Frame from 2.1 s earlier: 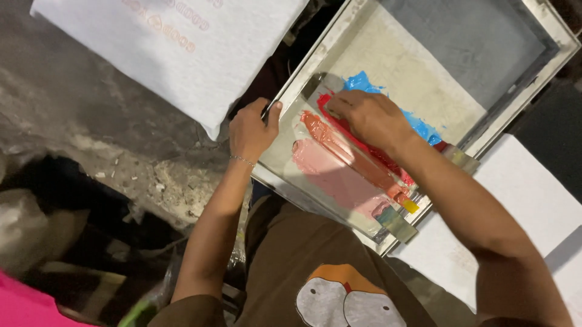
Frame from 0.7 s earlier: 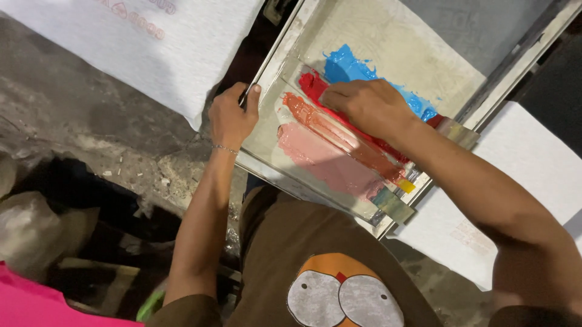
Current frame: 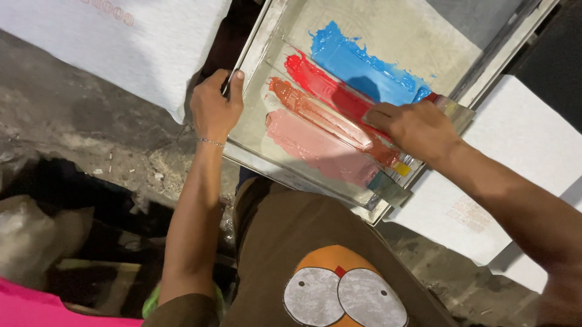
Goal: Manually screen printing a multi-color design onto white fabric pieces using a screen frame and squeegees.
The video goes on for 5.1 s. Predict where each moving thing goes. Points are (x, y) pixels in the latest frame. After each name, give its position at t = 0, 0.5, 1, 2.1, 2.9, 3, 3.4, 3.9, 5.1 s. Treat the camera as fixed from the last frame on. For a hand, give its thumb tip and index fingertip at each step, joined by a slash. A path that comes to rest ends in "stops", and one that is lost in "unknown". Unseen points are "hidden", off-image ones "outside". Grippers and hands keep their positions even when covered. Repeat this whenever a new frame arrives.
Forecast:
narrow squeegee with gray-green blade: (376, 118) (419, 129) (431, 142) (355, 97) (437, 133) (452, 139) (462, 153) (442, 151) (442, 151)
wide squeegee with red blade: (449, 111) (449, 111) (449, 111) (449, 111) (449, 111) (449, 111) (449, 111) (457, 113) (408, 97)
left hand: (237, 73)/(233, 82) (238, 67)/(232, 75) (236, 70)/(238, 80) (257, 78)/(247, 85) (260, 74)/(255, 83) (261, 74)/(258, 83) (259, 76)/(260, 89) (258, 76)/(256, 86) (254, 80)/(249, 85)
right hand: (394, 122)/(373, 123) (412, 133)/(409, 119) (419, 144)/(434, 143) (373, 100)/(355, 106) (438, 138)/(424, 131) (435, 144)/(432, 133) (440, 150)/(456, 152) (464, 111)/(480, 118) (425, 100)/(408, 106)

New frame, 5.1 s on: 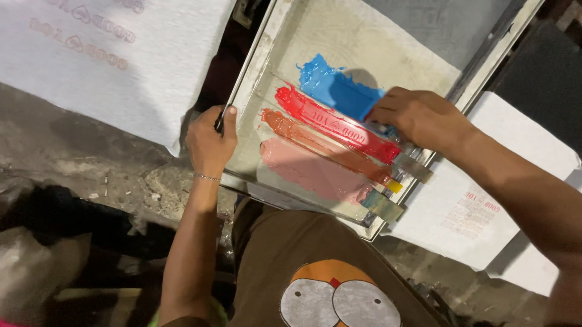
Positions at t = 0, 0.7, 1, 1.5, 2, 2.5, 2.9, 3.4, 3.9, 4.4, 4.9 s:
metal screen printing frame: (375, 84) (375, 84) (375, 84) (375, 84) (361, 74) (402, 74) (375, 72) (392, 55) (353, 56) (354, 62) (298, 55)
narrow squeegee with gray-green blade: (413, 167) (413, 167) (413, 167) (413, 167) (410, 159) (442, 176) (430, 167) (458, 154) (407, 151) (401, 144) (353, 148)
wide squeegee with red blade: (380, 114) (327, 91) (350, 103) (385, 108) (426, 104) (469, 111) (442, 104) (454, 81) (413, 89) (404, 85) (277, 61)
small squeegee with yellow blade: (393, 185) (393, 185) (393, 185) (393, 185) (382, 172) (409, 190) (396, 182) (420, 172) (382, 171) (381, 167) (330, 169)
squeegee with teal blade: (383, 206) (383, 206) (383, 206) (383, 206) (370, 194) (396, 212) (381, 205) (403, 197) (368, 194) (374, 192) (325, 191)
left hand: (231, 108)/(228, 111) (233, 109)/(225, 112) (228, 107)/(223, 110) (210, 92)/(211, 99) (210, 88)/(207, 100) (222, 106)/(223, 116) (216, 78)/(201, 79) (222, 69)/(209, 101) (185, 77)/(181, 94) (210, 55)/(188, 62) (206, 63)/(203, 42)
right hand: (394, 119)/(380, 124) (343, 94)/(332, 96) (365, 108)/(356, 108) (398, 113)/(387, 113) (437, 98)/(440, 100) (480, 110)/(479, 109) (455, 98)/(460, 94) (470, 81)/(469, 80) (425, 86)/(423, 87) (414, 81)/(426, 79) (288, 68)/(275, 59)

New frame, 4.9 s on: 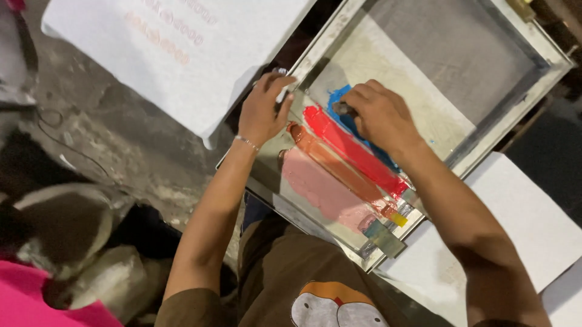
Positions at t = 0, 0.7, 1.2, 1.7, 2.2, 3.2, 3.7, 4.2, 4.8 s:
narrow squeegee with gray-green blade: (415, 199) (415, 199) (415, 199) (415, 199) (415, 199) (415, 199) (415, 199) (415, 199) (433, 196)
wide squeegee with red blade: (347, 108) (344, 119) (361, 141) (394, 168) (327, 107) (382, 158) (432, 144) (447, 154) (476, 179)
left hand: (290, 97)/(293, 81) (279, 91)/(290, 81) (266, 84)/(274, 75) (266, 82)/(272, 74) (267, 85)/(274, 77) (264, 80)/(274, 71) (269, 68)/(280, 59) (289, 66)/(297, 58) (303, 79)/(311, 66)
right hand: (358, 116)/(350, 106) (363, 111)/(339, 115) (380, 135)/(359, 143) (414, 163)/(385, 163) (346, 105)/(329, 107) (398, 155)/(380, 159) (430, 152)/(441, 144) (454, 164)/(473, 175) (421, 195)/(432, 204)

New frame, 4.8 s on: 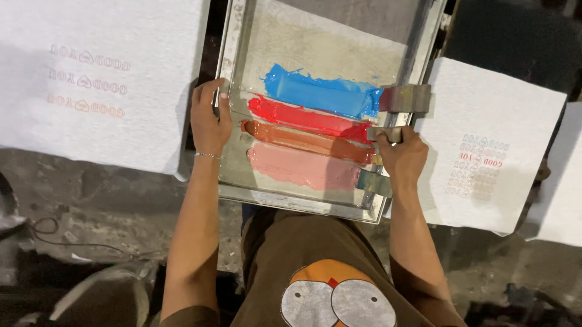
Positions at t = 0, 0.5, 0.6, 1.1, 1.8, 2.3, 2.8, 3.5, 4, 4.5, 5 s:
narrow squeegee with gray-green blade: (386, 134) (309, 122) (281, 125) (286, 132) (325, 139) (274, 134) (324, 141) (455, 159) (493, 160) (491, 149) (491, 149)
small squeegee with yellow blade: (376, 159) (376, 159) (376, 159) (376, 159) (376, 159) (376, 159) (376, 159) (376, 159) (376, 159) (472, 171) (472, 171)
left hand: (222, 92)/(224, 79) (219, 111)/(223, 93) (218, 111)/(222, 93) (216, 114)/(217, 96) (212, 112)/(211, 94) (214, 116)/(212, 115) (213, 114)/(215, 116) (241, 137)/(229, 113) (271, 143)/(256, 142) (269, 122)/(255, 124) (280, 125)/(272, 128)
right hand: (383, 138)/(396, 141) (321, 126)/(318, 119) (298, 122)/(285, 122) (313, 119)/(297, 129) (348, 133)/(332, 137) (302, 117)/(294, 128) (359, 125)/(338, 137) (436, 157)/(442, 147) (458, 153)/(474, 146) (452, 167)/(464, 175) (444, 172)/(459, 175)

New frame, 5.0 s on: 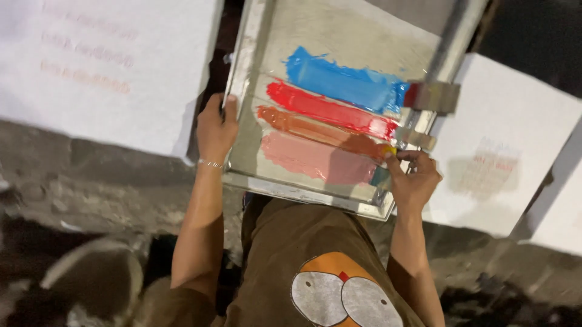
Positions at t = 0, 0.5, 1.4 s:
small squeegee with yellow blade: (393, 152) (294, 116) (365, 141)
left hand: (233, 96)/(229, 99) (210, 110)/(208, 113) (216, 108)/(213, 114)
right hand: (384, 153)/(397, 156) (264, 135)/(259, 144) (343, 153)/(340, 164)

